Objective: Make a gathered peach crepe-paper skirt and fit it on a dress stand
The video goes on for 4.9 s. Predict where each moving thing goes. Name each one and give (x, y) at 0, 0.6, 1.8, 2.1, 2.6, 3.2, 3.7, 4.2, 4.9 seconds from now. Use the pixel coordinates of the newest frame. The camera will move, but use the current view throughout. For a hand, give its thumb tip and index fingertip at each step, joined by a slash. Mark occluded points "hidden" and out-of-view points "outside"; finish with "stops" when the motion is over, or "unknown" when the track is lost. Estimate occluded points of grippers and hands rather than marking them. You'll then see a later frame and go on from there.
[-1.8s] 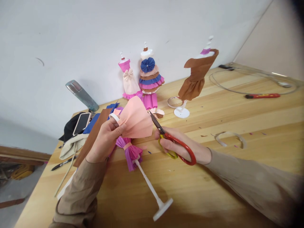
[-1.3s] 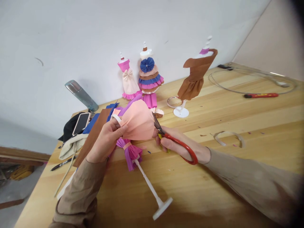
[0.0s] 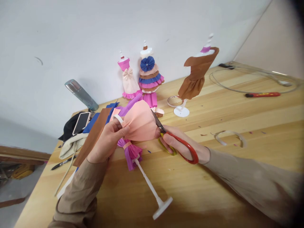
peach crepe-paper skirt: (140, 122) (140, 122) (141, 125) (141, 126) (142, 126) (141, 127) (142, 128) (143, 129) (143, 131)
left hand: (131, 126)/(128, 128) (131, 127)/(129, 128) (135, 130)/(137, 122) (135, 131)/(138, 122) (136, 131)/(137, 120) (134, 130)/(136, 119) (134, 133)/(139, 121) (134, 135)/(137, 123) (136, 138)/(140, 125)

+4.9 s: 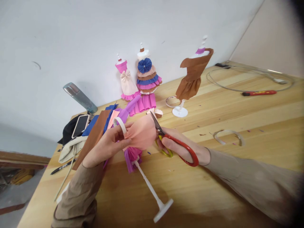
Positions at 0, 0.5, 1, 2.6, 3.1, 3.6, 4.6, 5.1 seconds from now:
peach crepe-paper skirt: (142, 133) (142, 133) (143, 133) (117, 114) (119, 111) (119, 112) (118, 114) (131, 121)
red and yellow scissors: (171, 142) (172, 142) (172, 143) hidden (167, 161) (169, 160) (165, 160) (166, 164)
white tape roll: (120, 126) (120, 126) (120, 126) hidden (97, 117) hidden hidden hidden
left hand: (135, 140)/(139, 127) (134, 139)/(135, 126) (133, 139)/(134, 126) (96, 113)/(104, 106) (100, 116)/(109, 111) unknown

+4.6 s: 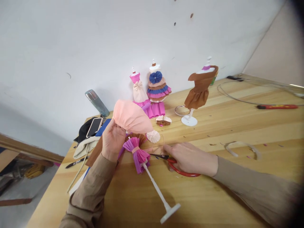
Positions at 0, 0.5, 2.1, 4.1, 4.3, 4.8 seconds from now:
peach crepe-paper skirt: (132, 117) (142, 124) (150, 126) (161, 146) (165, 153) (166, 157)
white tape roll: hidden hidden (131, 125) (141, 130) (146, 133) (153, 134)
left hand: (114, 118)/(119, 111) (125, 122)/(128, 114) (145, 129)/(139, 132) (145, 136)/(157, 130) (157, 152)/(164, 134) (177, 164)/(166, 142)
right hand: (171, 161)/(169, 157) (167, 147)/(167, 145) (166, 135)/(163, 135) (174, 116)/(171, 118) (165, 119)/(162, 115) (158, 124)/(152, 120)

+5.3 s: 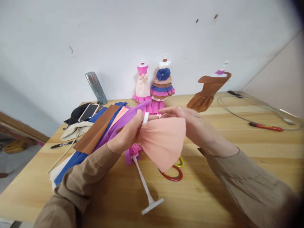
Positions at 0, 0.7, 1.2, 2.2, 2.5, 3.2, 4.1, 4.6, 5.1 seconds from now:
peach crepe-paper skirt: (164, 142) (154, 140) (154, 137) (161, 145) (163, 147) (165, 149) (165, 148) (182, 162) (213, 133)
white tape roll: (146, 118) (162, 123) (165, 122) (163, 124) (164, 126) hidden (166, 126) (197, 132) (220, 113)
right hand: (171, 107)/(159, 114) (160, 117)/(163, 123) (163, 114)/(164, 120) (161, 115)/(166, 122) (162, 115)/(172, 126) unknown

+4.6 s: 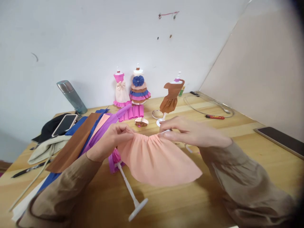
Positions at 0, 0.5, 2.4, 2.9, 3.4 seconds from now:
peach crepe-paper skirt: (157, 160) (179, 130) (181, 127) (176, 143) (163, 145)
white tape roll: (165, 132) (182, 113) hidden (169, 119) hidden
left hand: (136, 135)/(134, 138) (168, 118)/(164, 120) (172, 116)/(167, 120) (155, 127)/(147, 134) (144, 130)/(139, 136)
right hand: (159, 134)/(175, 138) (185, 116)/(192, 119) (190, 111)/(191, 116) (179, 122)/(176, 125) (168, 125)/(165, 127)

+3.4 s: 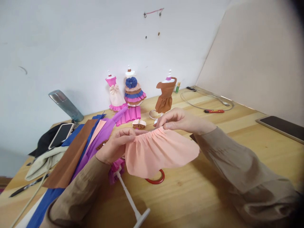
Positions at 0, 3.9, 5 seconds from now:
peach crepe-paper skirt: (159, 151) (150, 185) (153, 164)
white tape roll: hidden (155, 155) (159, 145)
right hand: (162, 129)/(160, 131) (153, 153)/(150, 159) (158, 147)/(172, 150)

